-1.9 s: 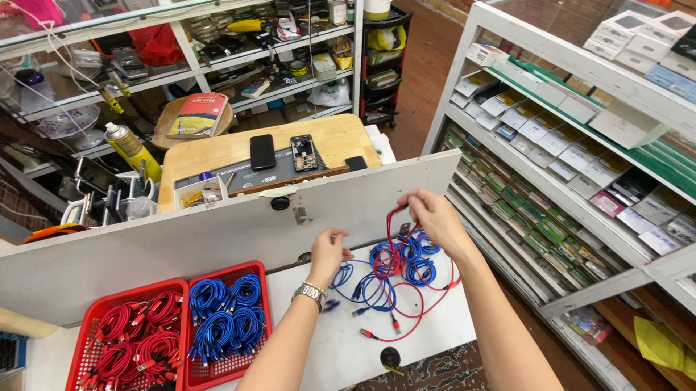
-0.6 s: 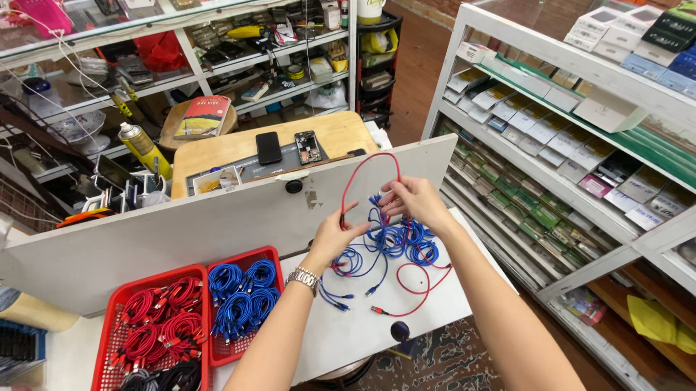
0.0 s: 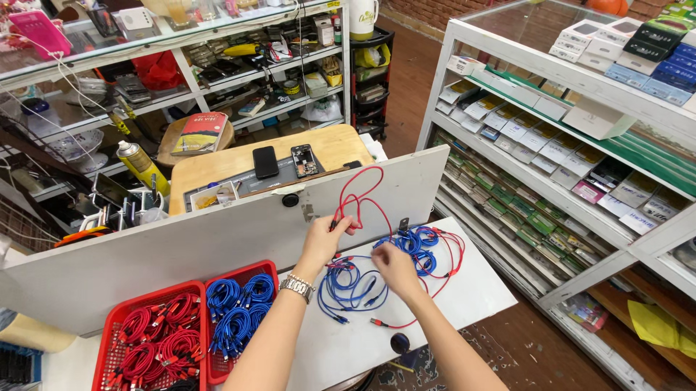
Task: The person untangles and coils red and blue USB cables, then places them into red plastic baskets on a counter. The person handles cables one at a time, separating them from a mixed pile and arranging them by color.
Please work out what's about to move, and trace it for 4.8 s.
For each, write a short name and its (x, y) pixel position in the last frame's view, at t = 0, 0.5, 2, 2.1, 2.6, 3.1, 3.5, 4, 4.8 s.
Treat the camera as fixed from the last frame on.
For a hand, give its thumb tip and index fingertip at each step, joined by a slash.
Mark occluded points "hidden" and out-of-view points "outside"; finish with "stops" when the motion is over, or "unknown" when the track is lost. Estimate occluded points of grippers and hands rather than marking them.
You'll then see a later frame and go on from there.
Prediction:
red braided USB cable: (357, 206) (381, 234) (421, 259) (421, 250) (389, 249) (372, 272) (361, 249) (369, 251) (340, 248)
left hand: (351, 216)/(357, 225) (348, 222)/(357, 232) (307, 213)/(318, 220) (302, 210)/(313, 217) (376, 243)/(384, 247) (364, 258)/(370, 268) (309, 234)/(321, 238) (348, 241)/(361, 249) (342, 217)/(353, 211)
right hand: (370, 256)/(373, 251) (394, 236)/(394, 239) (525, 276)/(511, 288) (534, 267)/(528, 286) (413, 249)/(403, 255) (394, 267)/(398, 254) (462, 252)/(447, 244) (390, 264)/(385, 248) (353, 292)/(348, 303)

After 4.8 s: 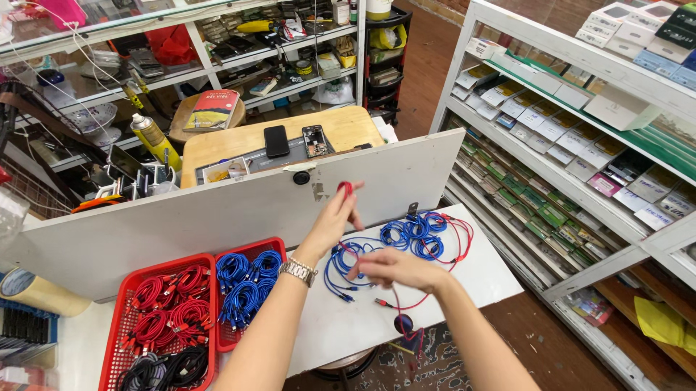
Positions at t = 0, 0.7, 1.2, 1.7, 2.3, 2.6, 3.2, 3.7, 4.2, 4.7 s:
red braided USB cable: (351, 228) (349, 211) (360, 208) (338, 197) (363, 205) (346, 271) (344, 219) (375, 251) (367, 252) (352, 243)
left hand: (355, 197)/(366, 192) (364, 200)/(371, 214) (356, 193)/(368, 197) (351, 196)/(354, 198) (371, 201)/(378, 209) (364, 255)/(351, 275) (362, 222)/(362, 231) (363, 226)/(373, 242) (353, 227)/(361, 235) (355, 226)/(369, 231)
right hand: (363, 271)/(357, 282) (385, 252)/(375, 261) (392, 248)/(385, 256) (406, 267)/(401, 263) (380, 271)/(371, 281) (383, 264)/(378, 263) (339, 303)/(343, 309) (388, 250)/(380, 248) (381, 259)/(379, 259) (365, 262)/(365, 253)

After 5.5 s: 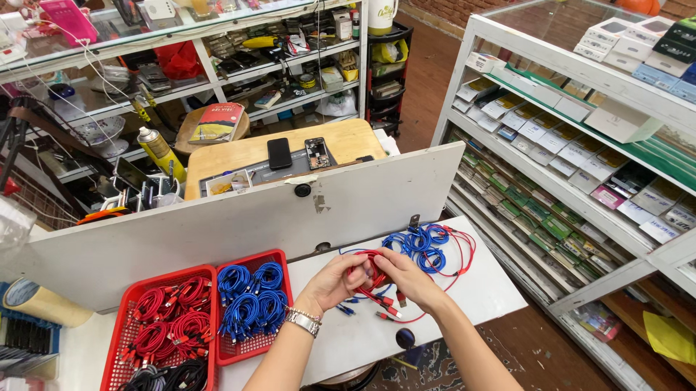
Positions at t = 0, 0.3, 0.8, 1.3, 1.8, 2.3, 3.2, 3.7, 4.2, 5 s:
red braided USB cable: (372, 272) (375, 263) (380, 264) (370, 267) (332, 264) (231, 279) (155, 325) (152, 334) stops
blue braided USB cable: (359, 275) (359, 275) (359, 275) (359, 275) (359, 275) (359, 275) (359, 275) (359, 275) (359, 275) (363, 176)
left hand: (363, 253)/(365, 265) (360, 256)/(364, 253) (366, 258)/(371, 254) (360, 258)/(361, 252) (322, 253)/(322, 244) (214, 288)/(207, 282) (140, 320)/(126, 313) (272, 251)/(271, 247) (351, 237)/(353, 219) (323, 211)/(325, 210)
right hand: (379, 256)/(368, 259) (388, 259)/(380, 257) (399, 264)/(392, 261) (391, 265)/(370, 267) (343, 266)/(336, 260) (244, 272)/(242, 264) (172, 309)/(172, 301) (285, 251)/(286, 248) (364, 244)/(358, 244) (414, 195)/(408, 199)

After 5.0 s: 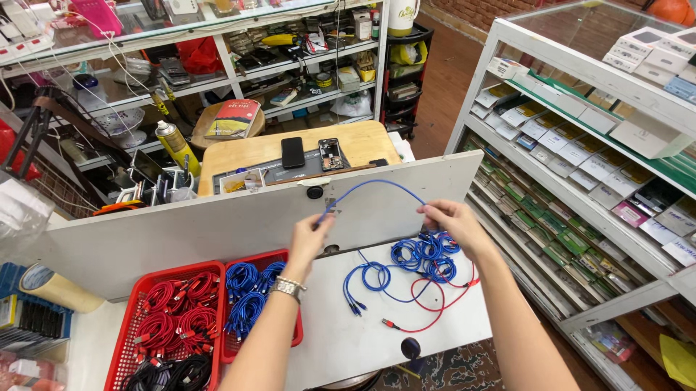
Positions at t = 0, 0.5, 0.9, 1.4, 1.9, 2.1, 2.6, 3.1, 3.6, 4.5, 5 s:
blue braided USB cable: (375, 185) (363, 213) (344, 221) (372, 245) (383, 252) (394, 237) (397, 215) (345, 233) (388, 249) (372, 245) (353, 245)
left hand: (333, 219)/(334, 217) (363, 219)/(364, 229) (310, 222)/(317, 225) (333, 231)/(338, 231) (370, 245)/(368, 264) (355, 245)/(364, 256) (361, 237)/(370, 253) (355, 220)/(360, 234) (389, 222)/(400, 241) (364, 243)/(364, 269) (366, 241)/(365, 258)
right hand: (426, 209)/(419, 212) (360, 255)/(361, 249) (422, 216)/(418, 228) (456, 258)/(455, 269) (408, 269)/(411, 279) (431, 261)/(437, 260) (437, 216)/(431, 219) (376, 272)/(371, 282) (371, 261)/(370, 270) (396, 240)/(391, 250) (376, 267)/(371, 275)

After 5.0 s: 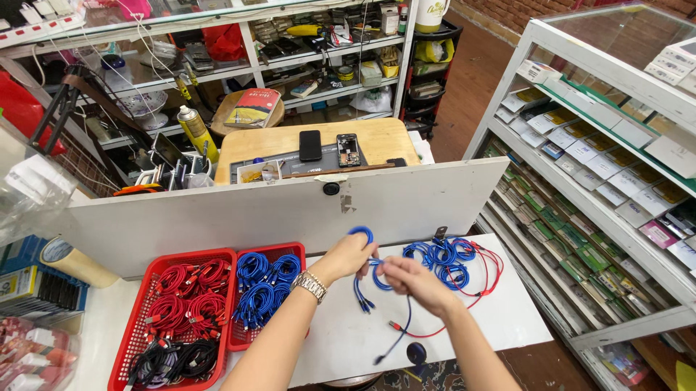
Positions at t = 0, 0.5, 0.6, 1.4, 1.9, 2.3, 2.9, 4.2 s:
blue braided USB cable: (363, 244) (363, 230) (357, 242) (371, 251) (373, 263) (327, 282) (285, 275) (283, 277)
left hand: (377, 242)/(376, 259) (377, 226)/(384, 237) (373, 244)/(373, 258) (363, 244)/(367, 249) (363, 255)/(367, 259) (321, 271)/(321, 272) (273, 282)/(271, 272) (369, 269)/(369, 263)
right hand: (386, 269)/(380, 277) (362, 288)/(350, 294) (375, 280)/(368, 283) (401, 253)/(391, 243) (392, 259)/(381, 255) (335, 272)/(331, 255) (294, 270)/(291, 261) (391, 273)/(383, 272)

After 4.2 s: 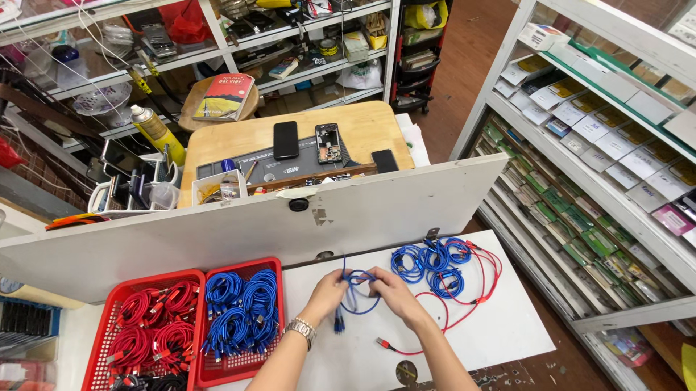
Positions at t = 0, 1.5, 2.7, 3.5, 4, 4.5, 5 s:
blue braided USB cable: (359, 291) (378, 358) (393, 326) (411, 311) (419, 343) (396, 352) (404, 355)
left hand: (350, 281)/(351, 273) (378, 304)/(383, 347) (378, 292)/(377, 296) (394, 299)/(395, 270) (416, 295)/(419, 282) (367, 269)/(370, 269) (404, 315)/(405, 312)
right hand: (373, 288)/(364, 285) (480, 292)/(488, 289) (418, 291)/(407, 298) (471, 300)/(457, 302) (456, 320)/(452, 327) (496, 328)/(484, 340) (475, 322)/(463, 311)

